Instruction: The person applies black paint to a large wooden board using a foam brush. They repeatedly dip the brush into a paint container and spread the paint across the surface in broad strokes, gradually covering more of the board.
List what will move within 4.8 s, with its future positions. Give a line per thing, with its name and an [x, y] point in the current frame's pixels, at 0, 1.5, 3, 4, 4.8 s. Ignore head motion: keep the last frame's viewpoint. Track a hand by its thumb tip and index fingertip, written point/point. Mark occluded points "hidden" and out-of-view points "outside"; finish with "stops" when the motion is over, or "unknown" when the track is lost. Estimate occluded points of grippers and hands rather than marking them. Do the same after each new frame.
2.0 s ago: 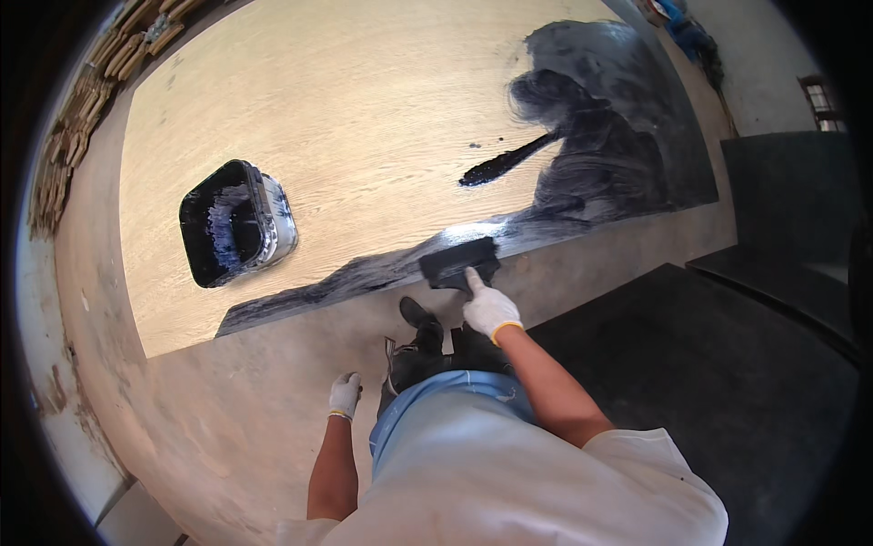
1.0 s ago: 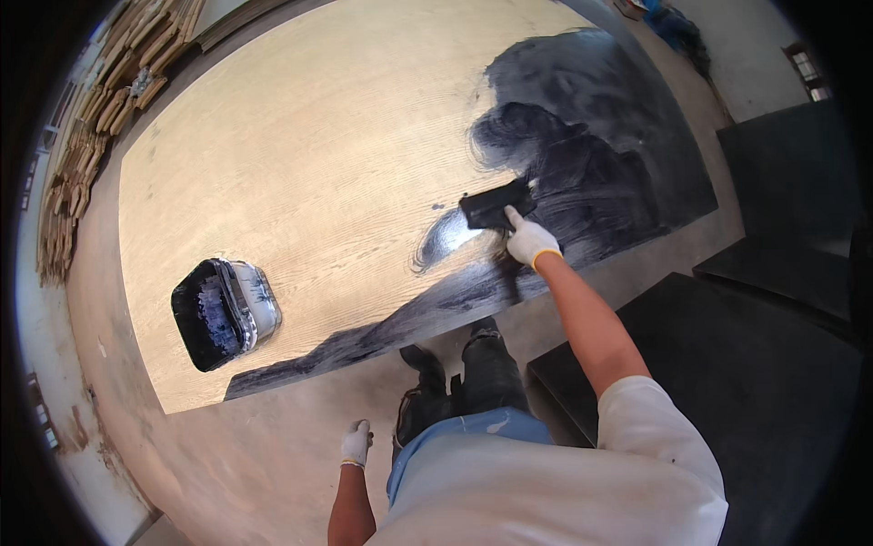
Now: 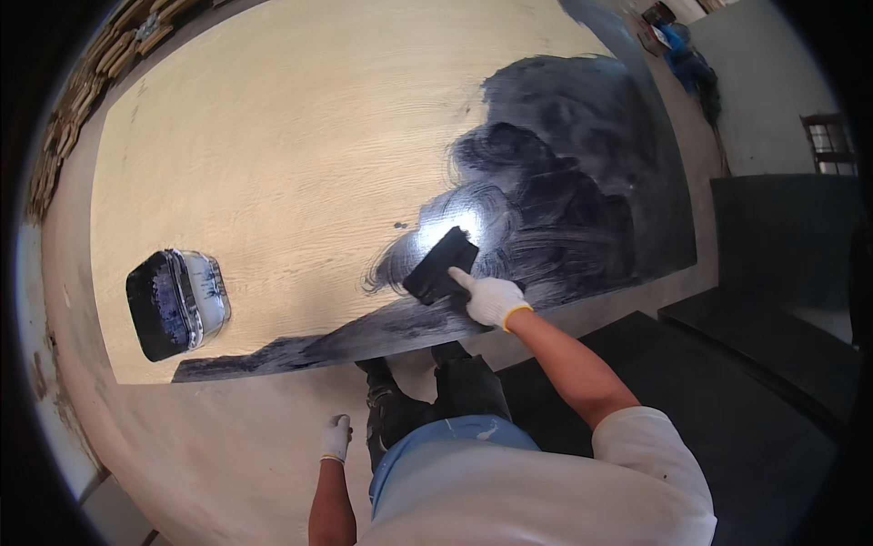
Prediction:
wide black paint brush: [442, 268] [419, 307] [342, 313] [307, 308] [430, 238]
left hand: [346, 413]/[348, 413] [326, 427]/[330, 425] [340, 371]/[350, 372] [326, 340]/[317, 357] [423, 265]/[404, 276]
right hand: [481, 293]/[460, 259] [434, 341]/[429, 303] [356, 355]/[360, 317] [542, 370]/[536, 356] [547, 362]/[544, 351]

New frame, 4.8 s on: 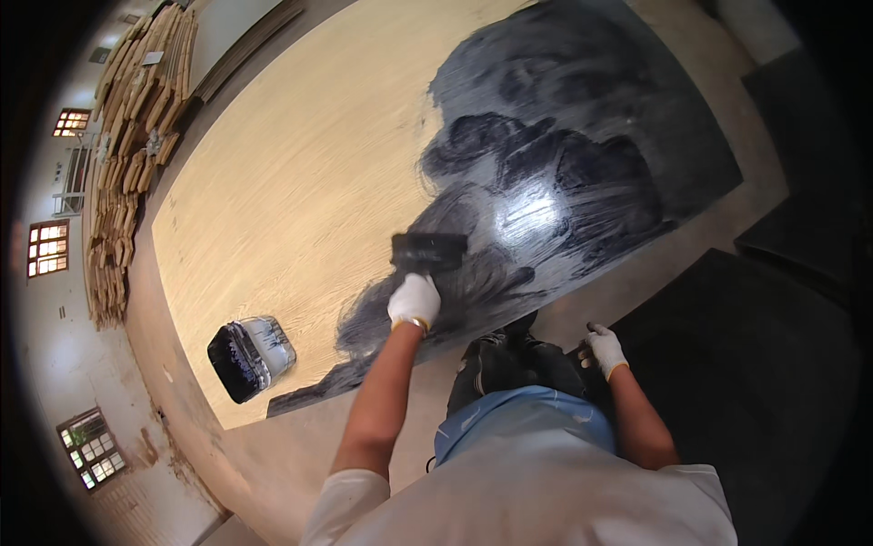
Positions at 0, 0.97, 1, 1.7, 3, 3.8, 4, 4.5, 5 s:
wide black paint brush: [428, 253] [510, 139] [482, 135] [599, 209] [420, 150] [402, 236] [359, 283] [380, 284] [231, 352]
left hand: [427, 279]/[417, 293] [518, 162]/[505, 178] [501, 158]/[489, 171] [591, 225]/[572, 228] [428, 167]/[418, 184] [401, 261]/[396, 275] [365, 308]/[367, 317] [406, 308]/[411, 295] [309, 386]/[313, 373]
right hand: [590, 337]/[590, 323] [647, 316]/[647, 309] [649, 314]/[649, 307] [642, 309]/[639, 303] [632, 317]/[633, 310] [590, 316]/[589, 300] [571, 321]/[565, 304] [429, 334]/[417, 303] [265, 371]/[247, 339]

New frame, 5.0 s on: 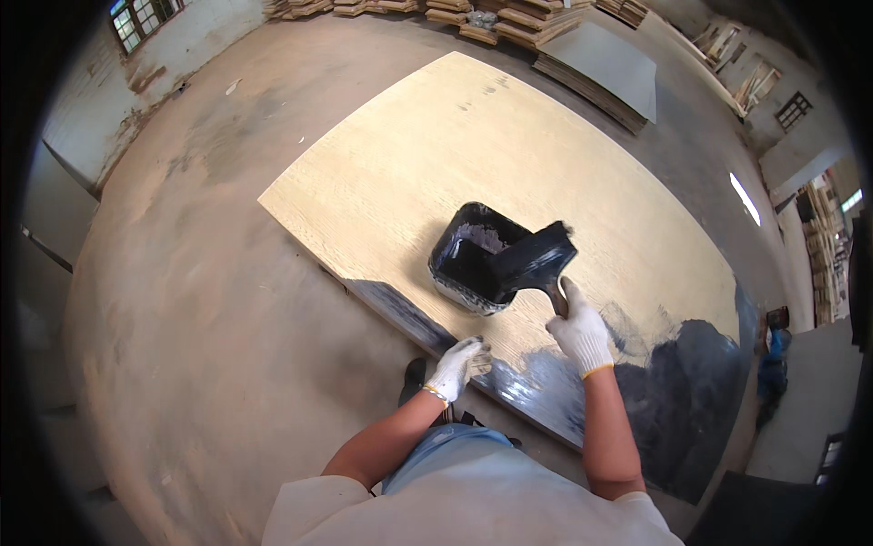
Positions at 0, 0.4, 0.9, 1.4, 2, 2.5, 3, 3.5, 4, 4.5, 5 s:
wide black paint brush: [535, 259] [483, 265] [476, 238] [424, 185] [549, 278] [654, 312] [631, 344] [651, 358] [617, 367] [667, 339] [611, 326]
square paint bucket: [476, 258] [492, 260] [470, 251] [413, 200] [381, 187] stops
left hand: [481, 343]/[487, 338] [484, 302]/[481, 303] [457, 275]/[453, 277] [395, 224]/[401, 224] [336, 212]/[357, 217] [324, 333]/[329, 337] [461, 255]/[451, 242] [473, 244]/[461, 230] [473, 247]/[461, 235] [470, 248]/[458, 233] [462, 244]/[449, 231]
right hand: [556, 321]/[567, 284] [502, 278]/[500, 275] [498, 245]/[503, 244] [442, 201]/[448, 199] [559, 308]/[562, 293] [657, 340]/[659, 329] [624, 372]/[631, 360] [634, 382]/[645, 374] [597, 389]/[612, 377] [649, 360]/[658, 348] [624, 358]/[623, 337]

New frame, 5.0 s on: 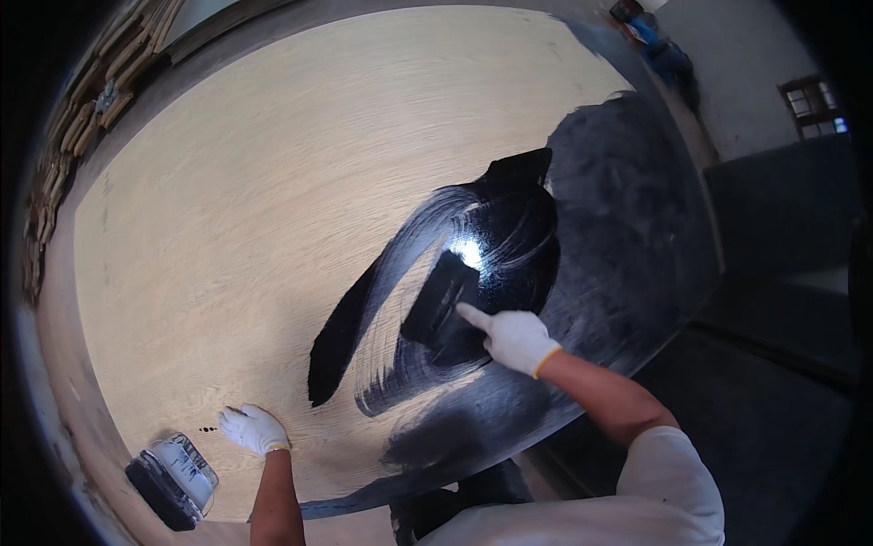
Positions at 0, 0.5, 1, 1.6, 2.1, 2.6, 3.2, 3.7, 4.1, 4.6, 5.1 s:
wide black paint brush: [442, 302] [519, 155] [504, 141] [552, 195] [542, 288] [495, 251] [427, 235] [373, 277] [374, 365] [328, 354] [326, 294]
left hand: [240, 406]/[222, 410] [240, 403]/[222, 406] [241, 399]/[222, 401] [242, 397]/[224, 401] [243, 398]/[229, 402] [249, 395]/[228, 397] [251, 399]/[229, 401] [255, 395]/[231, 397] [255, 395]/[232, 399] [260, 393]/[237, 390] [246, 406]/[221, 397]
right hand: [498, 326]/[472, 291] [554, 201]/[545, 171] [546, 182]/[535, 150] [569, 242]/[564, 208] [548, 341]/[553, 299] [502, 313]/[503, 269] [479, 264]/[460, 218] [427, 320]/[409, 275] [415, 405]/[399, 359] [379, 388]/[356, 346] [373, 339]/[359, 290]

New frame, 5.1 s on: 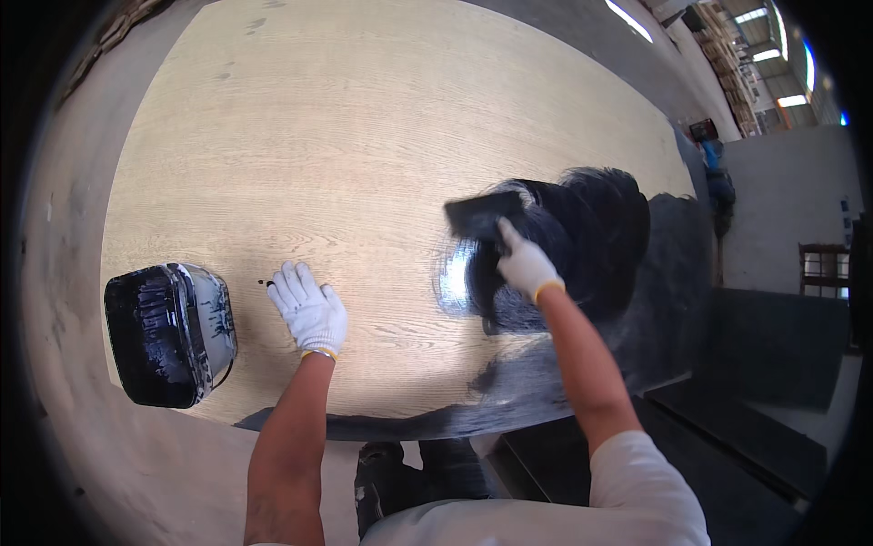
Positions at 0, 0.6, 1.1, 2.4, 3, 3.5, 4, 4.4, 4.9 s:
wide black paint brush: [487, 217] [499, 266] [518, 258] [540, 346] [440, 361] [512, 364] [476, 327] [449, 324] [408, 409]
left hand: [325, 286]/[301, 264] [317, 294]/[294, 270] [310, 296]/[287, 270] [307, 277]/[286, 255] [317, 278]/[293, 255] stops
right hand: [516, 267]/[514, 227] [527, 297]/[518, 259] [541, 293]/[533, 255] [521, 383]/[529, 354] [472, 407]/[465, 364] [507, 400]/[515, 367] [476, 390]/[481, 348] [461, 386]/[459, 341] [424, 460]/[429, 419]

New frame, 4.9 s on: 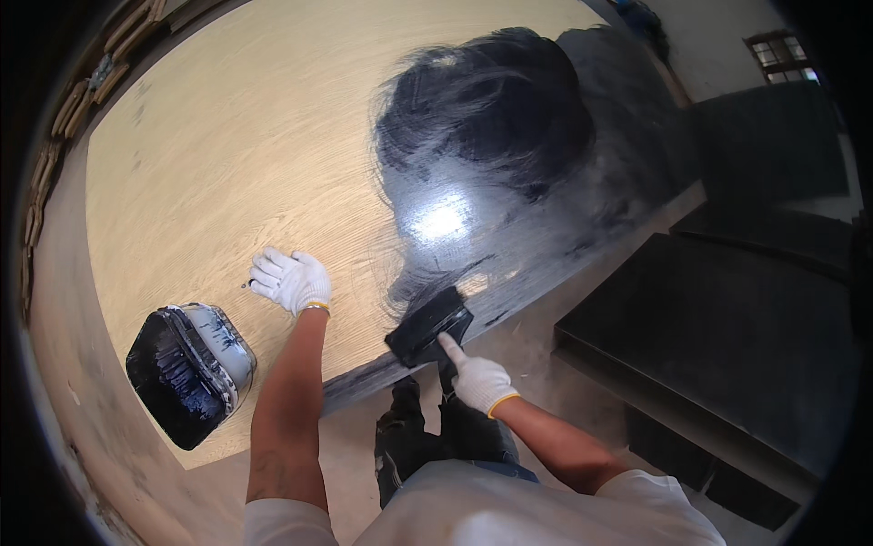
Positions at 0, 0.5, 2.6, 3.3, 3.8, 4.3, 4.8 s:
wide black paint brush: [430, 328] [483, 300] [405, 340] [464, 276] [487, 132] [580, 131] [571, 95]
left hand: [294, 254]/[263, 249] [289, 246]/[257, 242] [405, 465]/[396, 460] [387, 452]/[380, 445] [436, 416]/[427, 414] [466, 425]/[459, 429] [465, 425]/[458, 429]
right hand: [470, 369]/[456, 327] [493, 349]/[487, 310] [446, 377]/[427, 336] [488, 317]/[477, 278] [507, 162]/[492, 138] [600, 151]/[589, 136] [590, 115]/[578, 100]

